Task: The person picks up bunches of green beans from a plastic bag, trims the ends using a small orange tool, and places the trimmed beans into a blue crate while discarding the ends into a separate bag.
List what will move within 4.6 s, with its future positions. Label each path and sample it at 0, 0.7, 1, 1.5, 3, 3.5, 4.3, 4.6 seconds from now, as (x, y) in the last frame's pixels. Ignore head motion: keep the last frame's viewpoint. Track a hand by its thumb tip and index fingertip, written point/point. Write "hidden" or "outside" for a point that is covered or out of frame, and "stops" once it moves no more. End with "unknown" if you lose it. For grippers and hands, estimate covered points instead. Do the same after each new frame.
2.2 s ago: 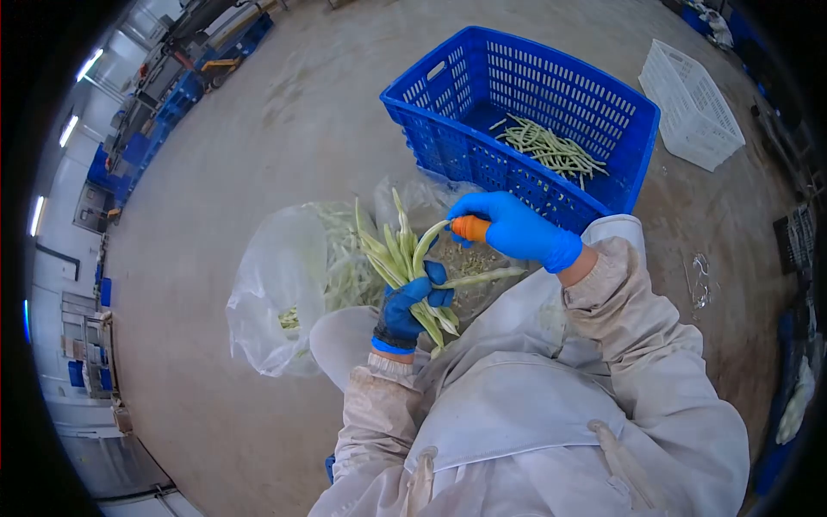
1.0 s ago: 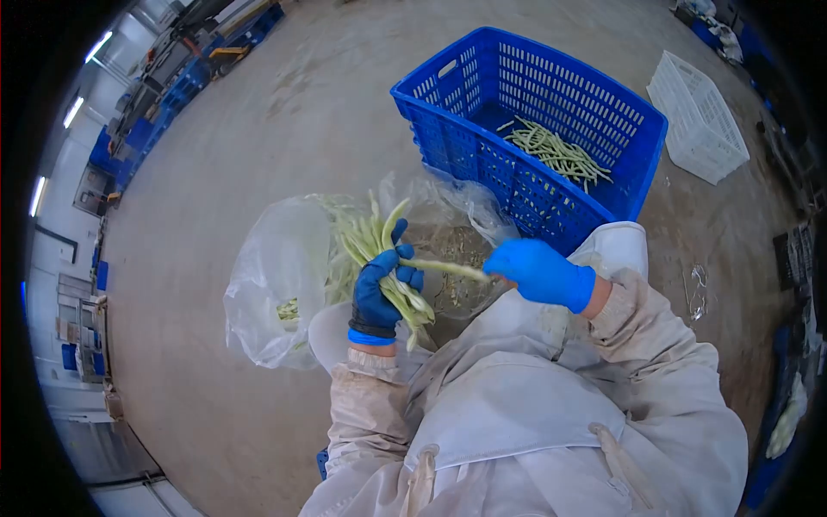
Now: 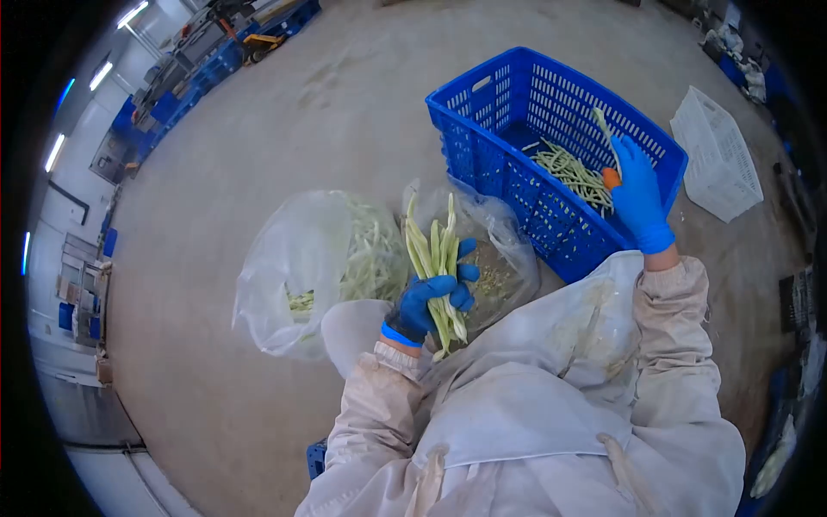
bunch of green beans: (437, 274) (460, 276) (463, 280) (461, 280) (478, 285) (472, 283) stops
small orange trimming tool: (611, 178) (498, 256) (487, 264) (529, 224) (502, 248) (516, 259) (515, 243) (495, 253)
single green bean: (606, 136) (627, 211) stops
left hand: (447, 283)/(466, 249) (474, 305)/(483, 276) (480, 299)/(486, 281) (477, 306)/(486, 273) (492, 306)/(496, 299) (483, 305)/(487, 291) (483, 304)/(493, 280) (484, 305)/(493, 283)
right hand: (596, 176)/(593, 155) (492, 256)/(474, 235) (490, 252)/(480, 246) (527, 213)/(513, 194) (506, 237)/(502, 232) (511, 253)/(493, 225) (510, 235)/(493, 212) (490, 249)/(468, 234)

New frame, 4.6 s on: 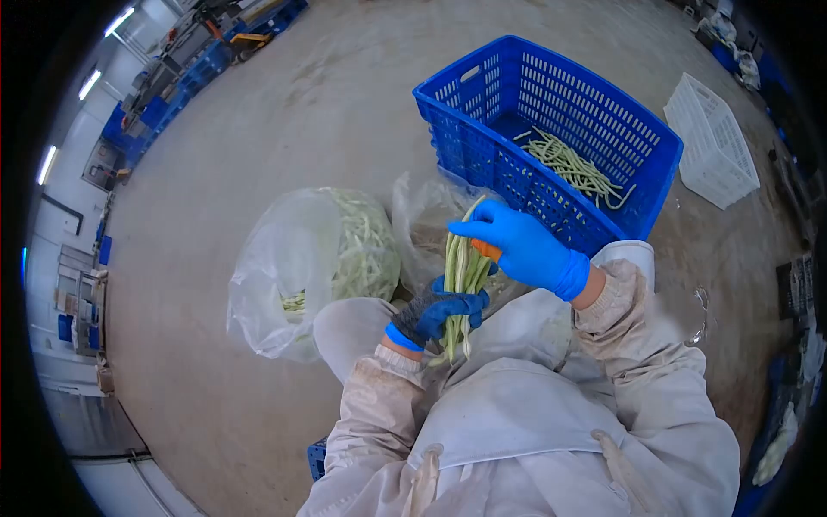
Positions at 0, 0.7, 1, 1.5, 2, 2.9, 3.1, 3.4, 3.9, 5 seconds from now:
bunch of green beans: (461, 282) (460, 278) (427, 273) (414, 262) (448, 277) (468, 277) (467, 275) (471, 273) (474, 278) (451, 265)
small orange trimming tool: (486, 248) (501, 290) (512, 324) (484, 290) (493, 262) (507, 209) (511, 210) (544, 187) (497, 224) (494, 219)
left hand: (476, 302)/(486, 279) (475, 277)/(482, 271) (435, 257)/(434, 244) (422, 246)/(421, 236) (460, 274)/(465, 267) (485, 296)/(481, 285) (484, 298)/(482, 289) (487, 296)/(485, 287) (489, 299)/(483, 275) (471, 273)/(476, 250)
right hand: (481, 244)/(457, 230) (504, 285)/(494, 277) (509, 321)/(500, 318) (484, 288)/(474, 268) (488, 314)/(486, 312) (508, 207)/(483, 181) (518, 210)/(493, 199) (539, 179)/(532, 175) (495, 221)/(479, 210) (485, 218)/(476, 193)

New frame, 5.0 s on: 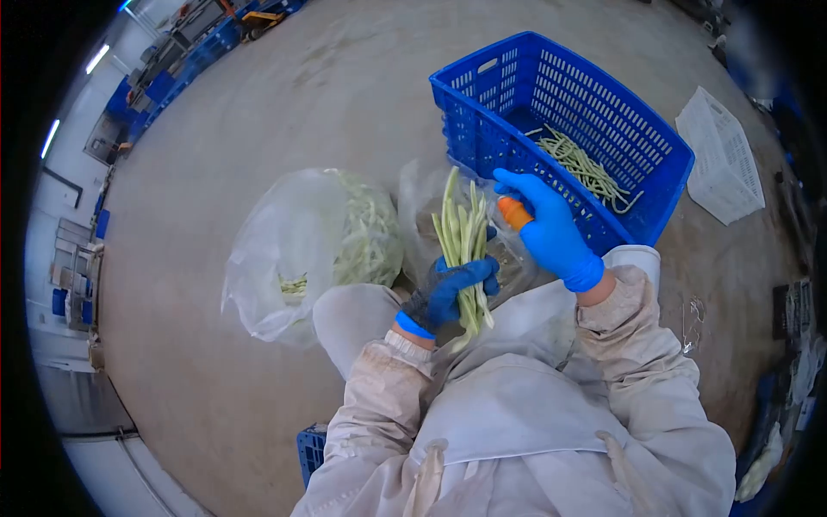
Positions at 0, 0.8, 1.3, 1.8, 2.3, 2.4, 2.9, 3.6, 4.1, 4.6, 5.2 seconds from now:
bunch of green beans: (464, 256) (433, 244) (430, 243) (436, 250) (438, 235) (451, 241) (460, 249) (445, 226) (438, 223) (436, 225) (461, 235)
small orange trimming tool: (513, 212) (476, 278) (469, 277) (488, 270) (485, 272) (492, 272) (541, 232) (545, 261) (532, 267) (515, 266) (518, 280)
left hand: (485, 265)/(490, 242) (460, 248)/(465, 238) (446, 235)/(450, 237) (451, 240)/(455, 234) (456, 231)/(468, 236) (460, 227)/(471, 232) (469, 233)/(478, 227) (433, 200)/(444, 213) (421, 197)/(431, 199) (422, 199)/(431, 203) (461, 214)/(478, 204)
right hand: (504, 210)/(496, 184) (472, 276)/(467, 263) (468, 272)/(465, 259) (479, 267)/(475, 256) (488, 276)/(478, 261) (492, 273)/(482, 262) (542, 223)/(541, 198) (542, 263)/(539, 235) (525, 261)/(520, 245) (508, 264)/(502, 249) (518, 278)/(505, 271)

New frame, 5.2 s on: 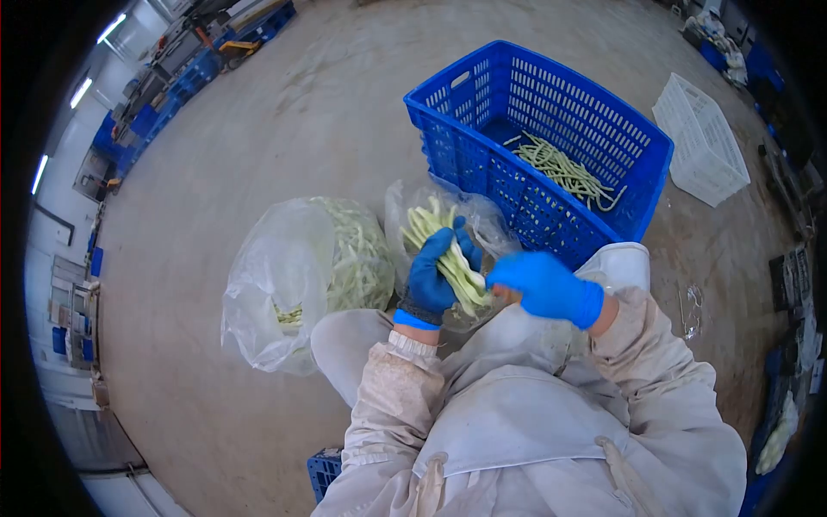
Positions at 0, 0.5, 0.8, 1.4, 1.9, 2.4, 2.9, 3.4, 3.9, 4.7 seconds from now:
bunch of green beans: (446, 253) (440, 257) (440, 253) (404, 255) (458, 261) (423, 265) (429, 268) (420, 258) (422, 265) (428, 267)
small orange trimming tool: (505, 292) (529, 254) (543, 244) (584, 229) (529, 261) (517, 259) (567, 174) (511, 265) (518, 277) (493, 288)
left hand: (444, 233)/(460, 222) (449, 243)/(458, 238) (457, 254)/(454, 237) (427, 252)/(422, 231) (472, 260)/(469, 226) (412, 256)/(430, 219) (427, 248)/(434, 233) (431, 245)/(426, 221) (407, 246)/(412, 217) (406, 248)/(410, 230)
right hand: (505, 290)/(491, 285) (522, 257)/(515, 249) (540, 242)/(535, 236) (573, 227)/(566, 225) (524, 257)/(512, 257) (512, 261)/(501, 240) (554, 168)/(554, 149) (507, 256)/(498, 239) (510, 276)/(498, 267) (482, 288)/(471, 282)

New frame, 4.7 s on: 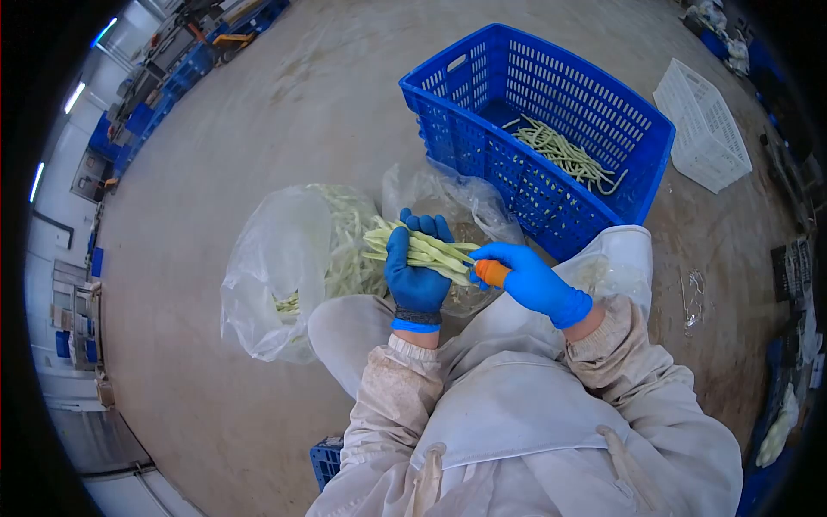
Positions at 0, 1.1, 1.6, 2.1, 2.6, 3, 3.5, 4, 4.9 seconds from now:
bunch of green beans: (424, 251) (440, 245) (427, 251) (428, 247) (427, 247) (436, 251) (450, 265) (456, 260) (438, 259)
small orange trimming tool: (491, 271) (547, 206) (549, 182) (477, 270) (498, 258) (496, 279) (567, 162) (509, 217) (527, 231)
left hand: (401, 231)/(405, 213) (458, 242)/(450, 213) (425, 233)/(428, 207) (430, 236)/(438, 201) (444, 237)/(437, 214) (446, 251)/(452, 220) (463, 278)/(477, 251) (467, 282)/(477, 252) (448, 259)/(461, 235)
right hand: (480, 271)/(468, 265) (531, 212)/(523, 202) (542, 176)/(534, 160) (472, 267)/(465, 252) (489, 256)/(481, 241) (490, 272)/(481, 265) (561, 159)/(557, 150) (500, 218)/(484, 195) (519, 211)/(510, 194)

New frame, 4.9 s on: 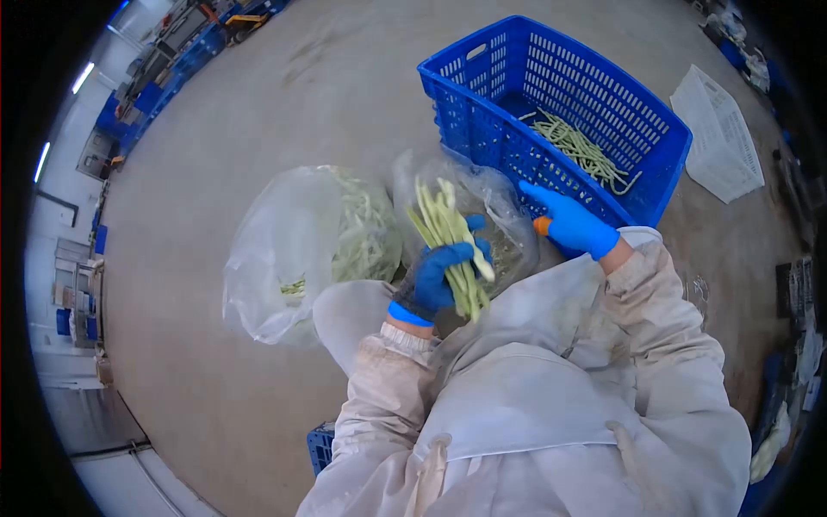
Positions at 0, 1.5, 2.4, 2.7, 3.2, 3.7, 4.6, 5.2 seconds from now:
bunch of green beans: (452, 248) (437, 246) (446, 244) (441, 245) (422, 243) (439, 247) (427, 237) (423, 234)
small orange trimming tool: (543, 226) (505, 286) (497, 245) (513, 239) (534, 231) (529, 204) (512, 255) (501, 256)
left hand: (463, 250)/(476, 225) (429, 229)/(445, 200) (458, 232)/(461, 203) (455, 231)/(458, 202) (419, 225)/(416, 208) (440, 228)/(445, 203) (439, 224)/(449, 206) (449, 224)/(450, 212)
right hand: (536, 205)/(527, 187) (500, 272)/(490, 264) (487, 241)/(475, 219) (501, 238)/(489, 226) (520, 239)/(507, 224) (524, 197)/(516, 175) (500, 255)/(484, 256) (495, 253)/(487, 250)

